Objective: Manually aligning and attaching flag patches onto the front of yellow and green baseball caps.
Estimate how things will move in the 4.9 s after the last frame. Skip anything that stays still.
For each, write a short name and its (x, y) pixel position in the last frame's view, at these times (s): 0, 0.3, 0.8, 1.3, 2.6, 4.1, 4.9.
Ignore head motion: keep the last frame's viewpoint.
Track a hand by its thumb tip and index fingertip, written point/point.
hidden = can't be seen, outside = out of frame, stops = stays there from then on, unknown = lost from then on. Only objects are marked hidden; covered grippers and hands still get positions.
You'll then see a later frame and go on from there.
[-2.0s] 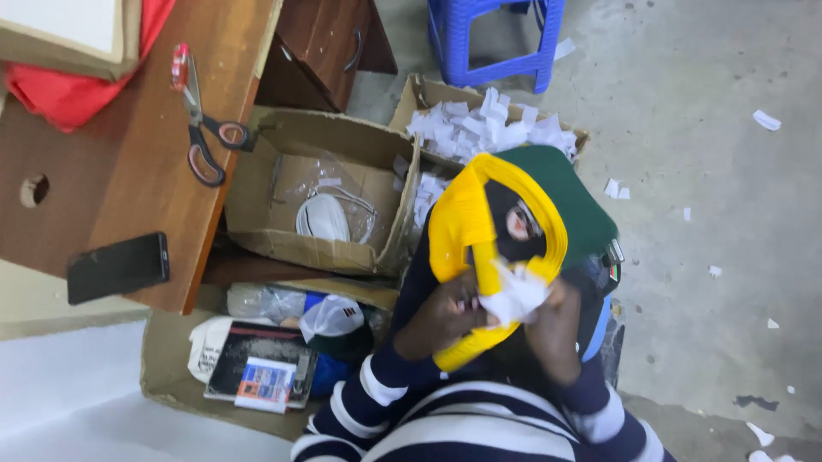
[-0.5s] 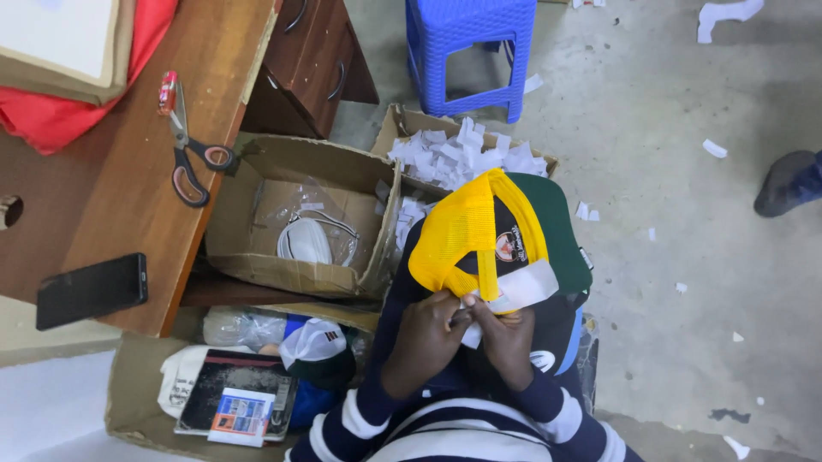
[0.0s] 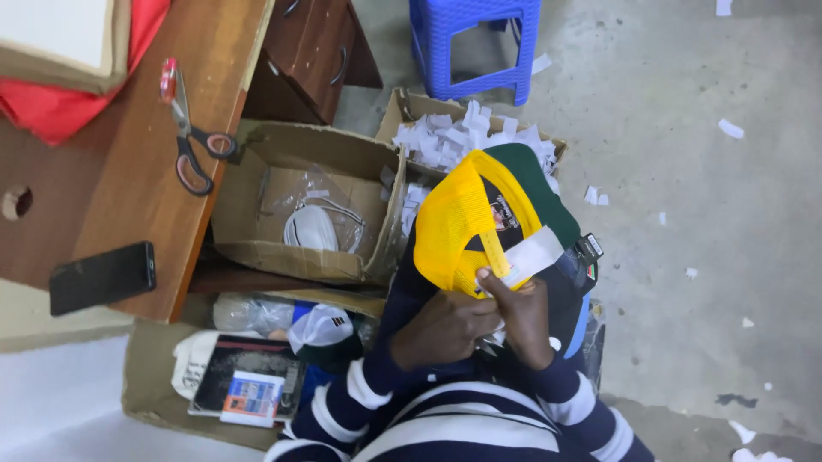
yellow and green baseball cap: (488, 225) (488, 223) (424, 285) (440, 328) (423, 321) (439, 335) (448, 326)
bunch of white backing paper: (507, 302) (478, 340) (373, 304) (473, 324) (422, 377) (428, 219) (474, 135)
left hand: (492, 327)/(482, 333) (495, 329)/(469, 336) (377, 295)/(388, 266) (456, 324)/(468, 306) (450, 365)/(430, 361) (411, 189)/(429, 182) (460, 108)/(459, 95)
right hand: (471, 274)/(479, 271) (474, 280)/(472, 280) (463, 317)/(477, 323) (468, 330)/(462, 321) (458, 368)/(468, 375) (480, 360)/(476, 352) (480, 345)/(470, 346)

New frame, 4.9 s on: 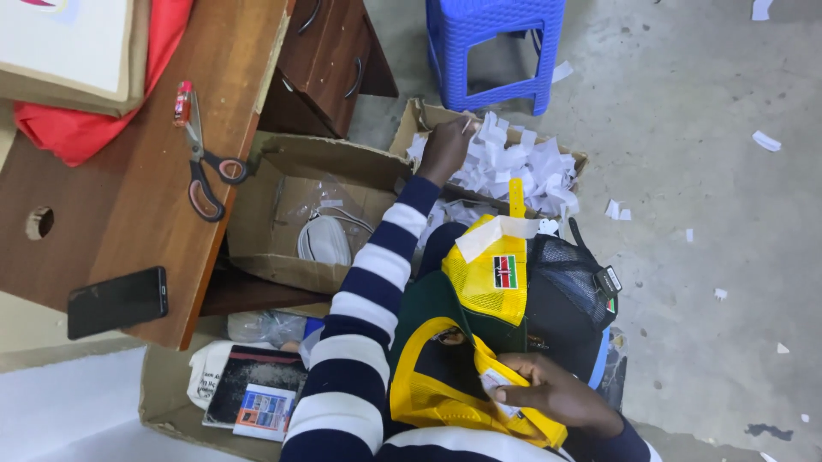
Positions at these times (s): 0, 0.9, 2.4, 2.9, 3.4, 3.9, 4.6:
yellow and green baseball cap: (456, 366) (488, 316) (359, 307) (386, 315) (383, 307) (394, 303) (420, 310)
left hand: (470, 127)/(470, 113) (436, 247)/(445, 233) (411, 381)/(410, 364) (395, 400)/(386, 399) (401, 359)/(394, 365) (414, 350)/(406, 357) (454, 357)/(445, 361)
right hand: (489, 389)/(479, 386) (538, 355)/(517, 329) (405, 331)/(415, 318) (413, 320)/(399, 300) (424, 322)/(408, 298) (446, 322)/(429, 298) (467, 342)/(461, 312)

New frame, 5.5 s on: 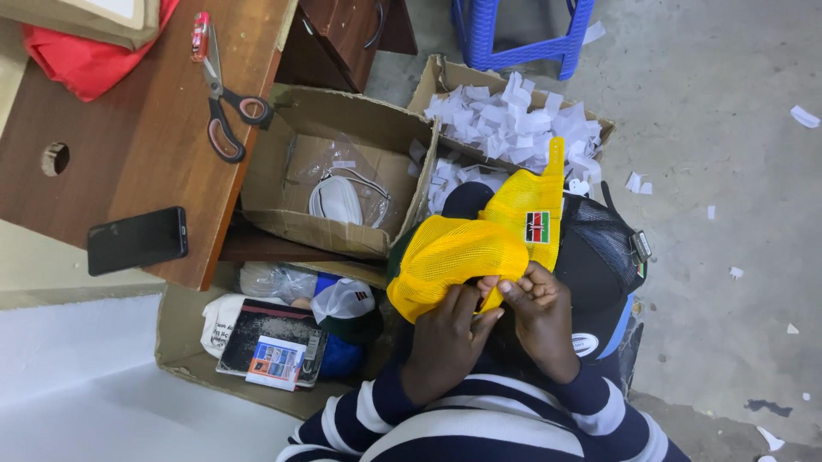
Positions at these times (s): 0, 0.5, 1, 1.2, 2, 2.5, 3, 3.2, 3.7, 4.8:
yellow and green baseball cap: (453, 263) (450, 257) (453, 253) (475, 254) (492, 253) (474, 268) (358, 300) (324, 320) (337, 369) (337, 369)
yellow and green baseball cap: (528, 221) (528, 221) (528, 221) (528, 221) (528, 221) (528, 221) (528, 221) (528, 221) (508, 226) (560, 240)
small pink thread snips: hidden hidden hidden hidden hidden hidden hidden hidden (459, 237) (507, 293)
left hand: (500, 314)/(482, 301) (492, 304)/(482, 313) (489, 308)/(484, 307) (443, 295)/(452, 268) (437, 240)/(441, 217) (385, 204)/(398, 232) (309, 261)/(320, 278) (312, 280)/(311, 294) (478, 232)/(489, 220) (517, 304)/(520, 273)
right hand: (501, 284)/(497, 265) (495, 279)/(490, 260) (490, 288)/(488, 276) (530, 267)/(520, 253) (532, 250)/(501, 258) (564, 257)/(516, 256) (524, 316)/(497, 306) (537, 293)/(538, 282) (523, 247)/(530, 217) (542, 288)/(545, 273)

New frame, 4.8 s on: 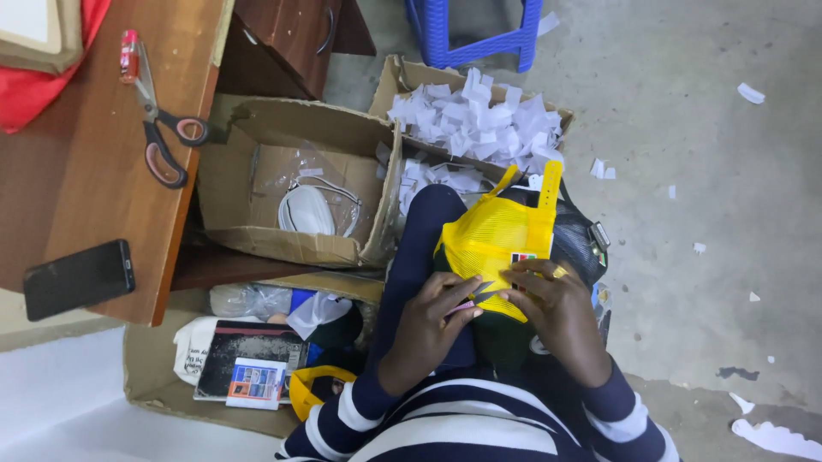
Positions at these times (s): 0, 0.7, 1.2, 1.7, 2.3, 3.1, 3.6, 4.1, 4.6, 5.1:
yellow and green baseball cap: (498, 257) (511, 255) (519, 244) (536, 235) (566, 230) (555, 223) (535, 229) stops
small pink thread snips: (470, 300) (490, 291) (503, 271) (519, 271) (527, 274) (491, 256) (488, 261) (475, 256) stops
left hand: (480, 311)/(481, 278) (493, 303)/(494, 280) (506, 289)/(506, 264) (519, 284)/(521, 262) (527, 290)/(530, 272) (498, 271)/(496, 244) (494, 271)/(492, 245) (479, 267)/(475, 249) stops
right hand: (503, 291)/(506, 276) (578, 249)/(566, 255) (563, 257)/(551, 265) (552, 267)/(541, 274) (559, 269)/(544, 283) (519, 267)/(524, 245) (503, 254)/(496, 243) (503, 258)/(494, 245) (507, 254)/(498, 245) (503, 258)/(490, 246)

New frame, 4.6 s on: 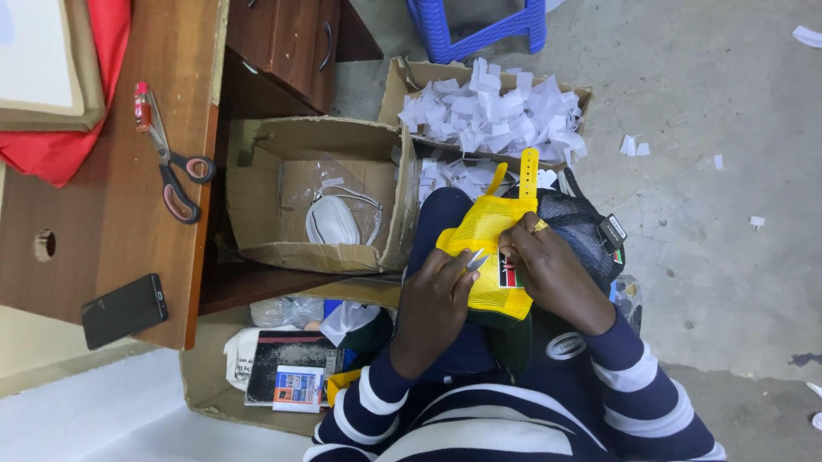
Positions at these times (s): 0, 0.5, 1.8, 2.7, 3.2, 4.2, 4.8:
yellow and green baseball cap: (488, 259) (489, 259) (490, 257) (489, 259) (493, 258) (483, 266) (451, 280)
small pink thread snips: (473, 263) (470, 263) (489, 262) (487, 274) (492, 272) (429, 272) (439, 302)
left hand: (475, 274)/(472, 257) (472, 273)/(469, 255) (487, 271)/(493, 257) (488, 283)/(489, 265) (488, 283)/(491, 270) (462, 281)/(448, 286) (439, 323)/(449, 287)
right hand: (508, 258)/(497, 250) (506, 262)/(490, 250) (511, 257)/(504, 251) (506, 263)/(502, 259) (507, 258)/(504, 255) (532, 299)/(539, 269) (486, 305)/(473, 306)

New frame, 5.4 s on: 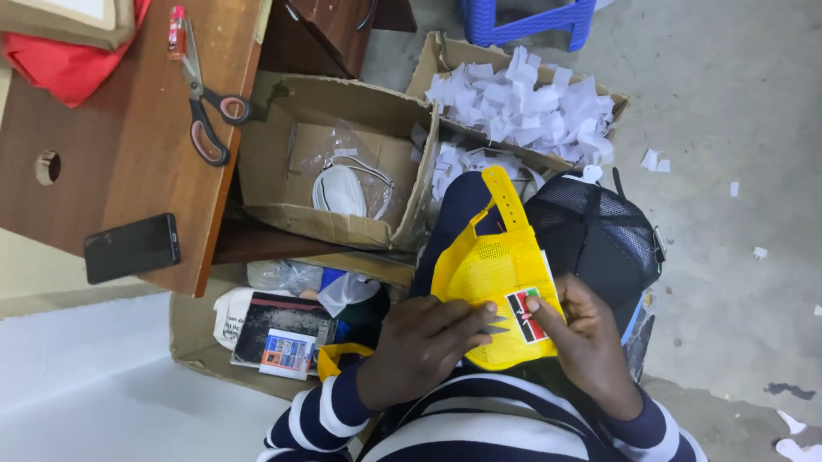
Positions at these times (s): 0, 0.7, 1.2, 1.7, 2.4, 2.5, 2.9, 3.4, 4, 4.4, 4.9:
yellow and green baseball cap: (495, 295) (495, 308) (493, 312) (491, 318) (491, 318) (492, 317) (491, 316) (492, 315) stops
small pink thread snips: (489, 325) (495, 334) (498, 335) (501, 336) (498, 344) (498, 341) (499, 339) (501, 337) stops
left hand: (484, 340)/(489, 306) (489, 350)/(497, 318) (485, 347)/(497, 328) (484, 349)/(496, 328) (487, 360)/(498, 331) (489, 362)/(500, 331) (488, 352)/(494, 329) (489, 351)/(499, 330) (499, 361)/(501, 327) stops
right hand: (529, 306)/(527, 300) (532, 319)/(525, 311) (528, 322)/(519, 314) (526, 332)/(522, 319) (533, 330)/(522, 317) (534, 330)/(523, 316) (533, 330)/(523, 315) (535, 332)/(526, 317) (536, 328)/(527, 322) (536, 329)/(529, 325) (537, 337)/(533, 331)

